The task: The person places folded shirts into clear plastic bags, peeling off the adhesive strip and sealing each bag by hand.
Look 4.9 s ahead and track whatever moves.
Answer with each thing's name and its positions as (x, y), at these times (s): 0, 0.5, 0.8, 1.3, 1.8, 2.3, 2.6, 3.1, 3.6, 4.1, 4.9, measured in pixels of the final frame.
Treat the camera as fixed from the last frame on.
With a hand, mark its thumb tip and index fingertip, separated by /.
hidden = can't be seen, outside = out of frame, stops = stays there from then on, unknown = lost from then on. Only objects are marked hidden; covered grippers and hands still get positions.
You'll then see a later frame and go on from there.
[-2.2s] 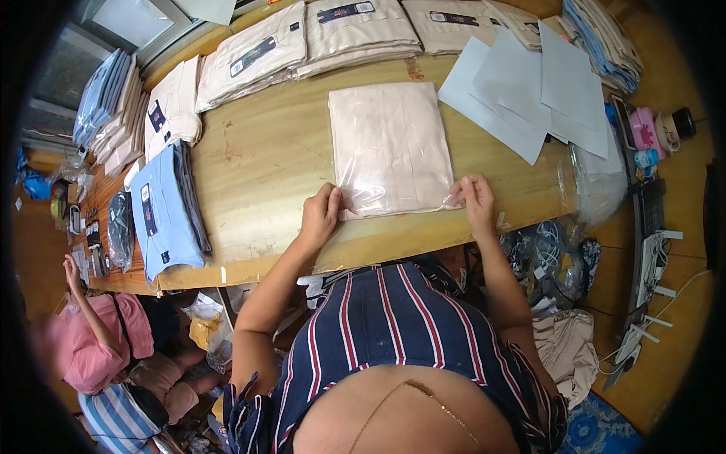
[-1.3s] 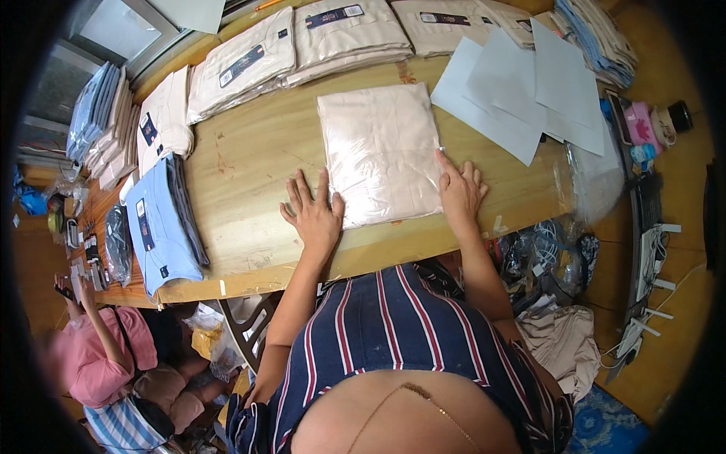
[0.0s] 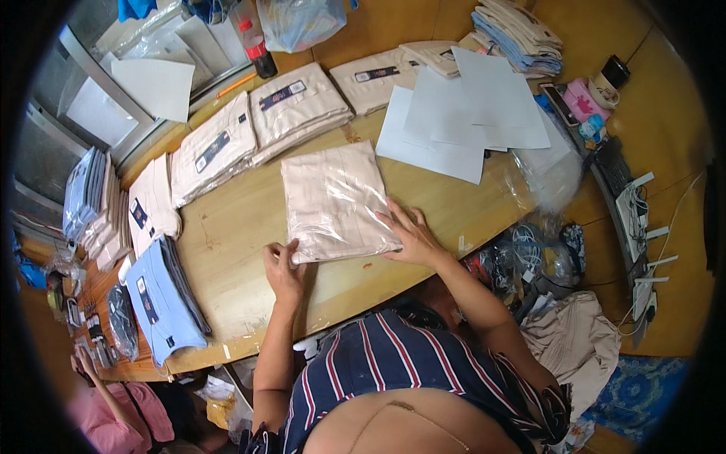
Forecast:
cream folded shirt in clear bag: (337, 204) (366, 235) (370, 251) (367, 252) (358, 225) (437, 55) stops
cream folded shirt with navy tag: (152, 204) (152, 204) (152, 204) (152, 204) (152, 204) (152, 204) (152, 204) (155, 206) (146, 208) (227, 226) (317, 238)
left hand: (302, 257)/(295, 241) (298, 199)/(279, 196) (357, 213)/(341, 192) (351, 217)/(337, 196) (322, 202)/(299, 181) (214, 242)/(191, 220) (136, 262)/(135, 257) (152, 242)/(144, 246) (137, 233)/(131, 236) (226, 303)/(217, 297) (443, 265)/(438, 236)
right hand: (389, 254)/(380, 214) (408, 168)/(418, 154) (358, 201)/(363, 175) (367, 203)/(373, 178) (408, 224)/(415, 204) (431, 54)/(444, 39) (214, 202)/(214, 201) (183, 216)/(185, 215) (167, 205)/(169, 204) (269, 240)/(265, 222) (638, 148)/(639, 146)

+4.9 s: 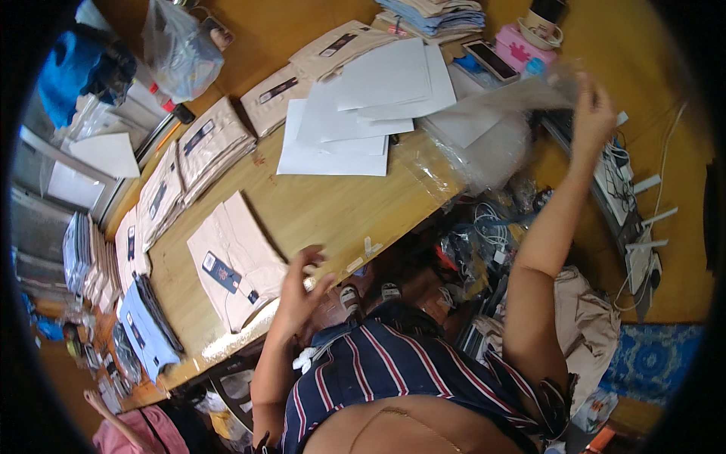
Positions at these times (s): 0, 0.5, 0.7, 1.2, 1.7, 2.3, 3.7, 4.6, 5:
clear plastic bag: (505, 100) (390, 196) (323, 171) (328, 190) (327, 191) (329, 195) (329, 205) (365, 242) (261, 271)
white paper sheet: (482, 108) (387, 175) (305, 149) (305, 175) (303, 175) (304, 178) (300, 176) (379, 238) (414, 110)
left hand: (328, 276)/(319, 247) (332, 178)/(303, 147) (281, 182)/(250, 157) (375, 227)/(371, 188) (373, 194)/(377, 176) (375, 197)/(378, 176) (352, 214)/(349, 189) (329, 208)/(319, 206) (202, 328)/(208, 331)
right hand: (576, 78)/(579, 75) (353, 303)/(338, 298) (346, 256)/(338, 247) (405, 191)/(392, 179) (400, 195)/(391, 183) (405, 212)/(404, 209) (384, 262)/(380, 259) (433, 247)/(431, 238) (458, 129)/(462, 122)

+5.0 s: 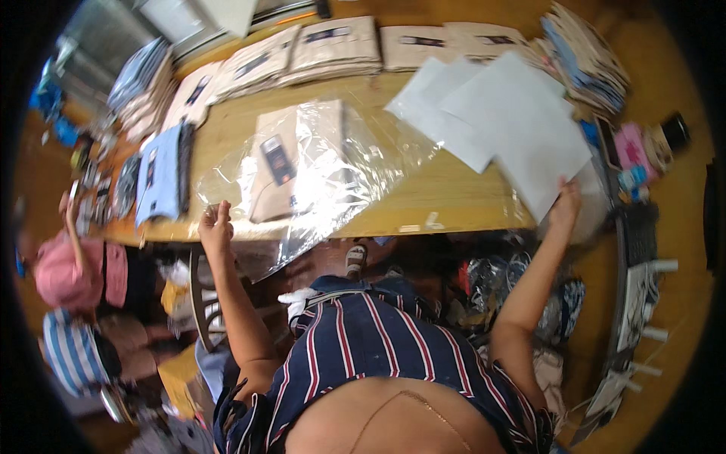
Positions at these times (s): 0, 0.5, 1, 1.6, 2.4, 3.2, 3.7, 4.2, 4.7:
clear plastic bag: (318, 182) (230, 224) (219, 210) (234, 110) (218, 87) (219, 65) (212, 33) (307, 70) (301, 89)
white paper sheet: (533, 136) (512, 72) stops
left hand: (225, 199)/(229, 205) (236, 246)/(235, 252) (234, 265)/(218, 261) (221, 75)/(218, 57) (182, 48)/(159, 37) (179, 48)/(180, 19) (128, 24)/(112, 24) (267, 111)/(266, 108) (265, 132)/(263, 131)
right hand: (557, 177)/(563, 174) (239, 222)/(215, 198) (241, 148)/(229, 130) (230, 32)/(232, 14) (263, 11)/(265, 9) outside/(256, 1) outside (353, 95)/(349, 93) (354, 113)/(358, 110)

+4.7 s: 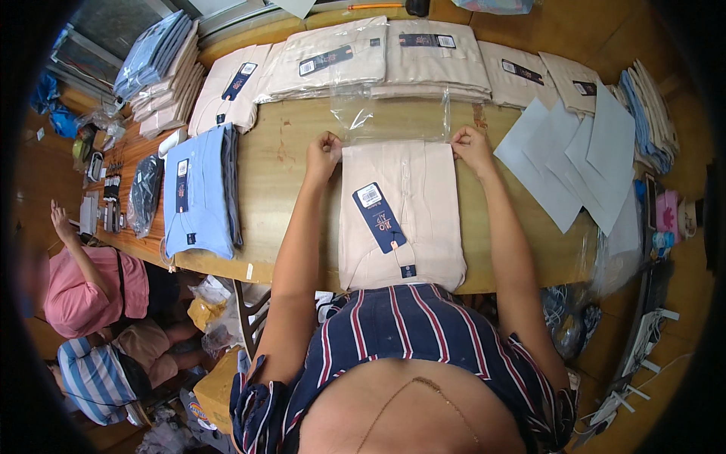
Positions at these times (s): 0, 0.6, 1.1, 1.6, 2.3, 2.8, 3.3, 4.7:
cream folded shirt with navy tag: (400, 213) (400, 213) (399, 224) (398, 223) (396, 225) (394, 225) (391, 227) (380, 229)
clear plastic bag: (391, 102) (379, 142) (381, 137) (377, 136) (382, 133) (388, 157) (394, 204) (393, 205)
left hand: (340, 148)/(338, 147) (341, 196)/(336, 199) (340, 175)/(340, 191) (338, 169)/(338, 192) (353, 166)/(355, 178) (360, 189)/(355, 191) (364, 273)/(361, 274) (392, 128)/(383, 111)
right hand: (451, 143)/(456, 141) (453, 198)/(458, 194) (446, 157)/(447, 157) (441, 162)/(443, 150) (452, 149)/(450, 148) (467, 184)/(467, 186) (469, 265)/(471, 265) (494, 190)/(493, 163)

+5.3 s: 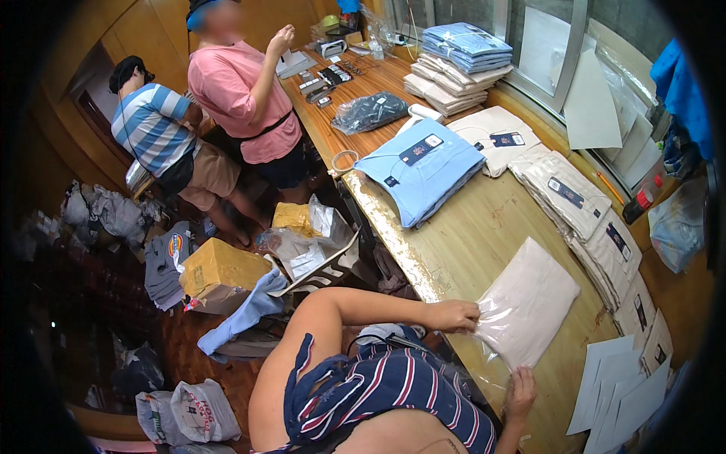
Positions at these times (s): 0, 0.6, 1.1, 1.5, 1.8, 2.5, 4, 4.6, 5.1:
cream folded shirt with navy tag: (526, 304) (525, 304) (527, 305) (529, 305) (531, 304) (531, 303) (518, 322) (521, 312) (511, 325)
clear plastic bag: (522, 311) (522, 307) (525, 307) (528, 307) (529, 306) (530, 305) (518, 322) (521, 312) (511, 325)
left hand: (465, 334)/(470, 329) (477, 294)/(469, 300) (483, 296)/(473, 293) (498, 279)/(490, 280) (492, 280)/(487, 280) (485, 284)/(492, 270) (517, 300)/(526, 272) (514, 319)/(525, 298) (507, 276)/(514, 255)
right hand: (516, 380)/(516, 373) (540, 359)/(536, 359) (539, 351)/(549, 351) (554, 345)/(551, 347) (558, 345)/(557, 347) (551, 347)/(567, 336) (552, 314)/(570, 305) (526, 312)/(542, 301) (539, 303)/(559, 298)

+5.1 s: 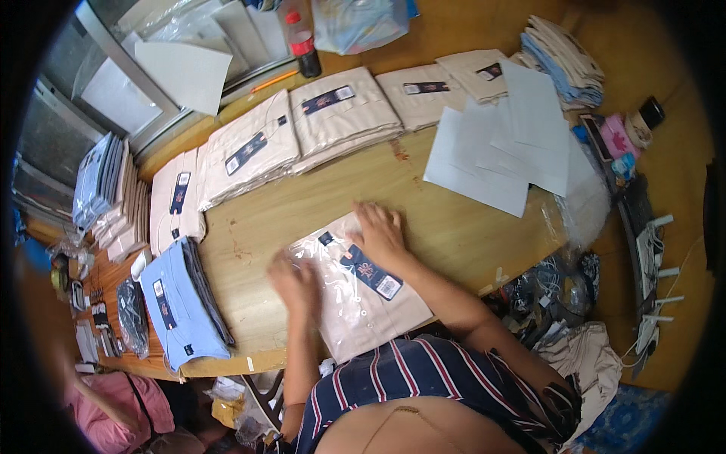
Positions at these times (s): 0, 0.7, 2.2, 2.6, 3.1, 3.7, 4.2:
cream folded shirt with navy tag: (357, 284) (358, 284) (376, 149) (319, 116) (323, 106) stops
clear plastic bag: (357, 284) (358, 284) (376, 149) (319, 116) (323, 106) stops
cream folded shirt in clear bag: (247, 148) (247, 148) (237, 135) (233, 138) (250, 147) stops
left hand: (306, 263)/(287, 248) (305, 289)/(300, 278) (233, 127)/(240, 126) (245, 133)/(253, 136) (155, 234)/(155, 237) (170, 233)/(162, 236) (167, 231)/(161, 237)
right hand: (350, 235)/(355, 206) (381, 252)/(376, 233) (421, 118)/(411, 98) (344, 143)/(316, 134) (234, 213)/(233, 208) (201, 212)/(205, 210) (198, 204)/(199, 208)

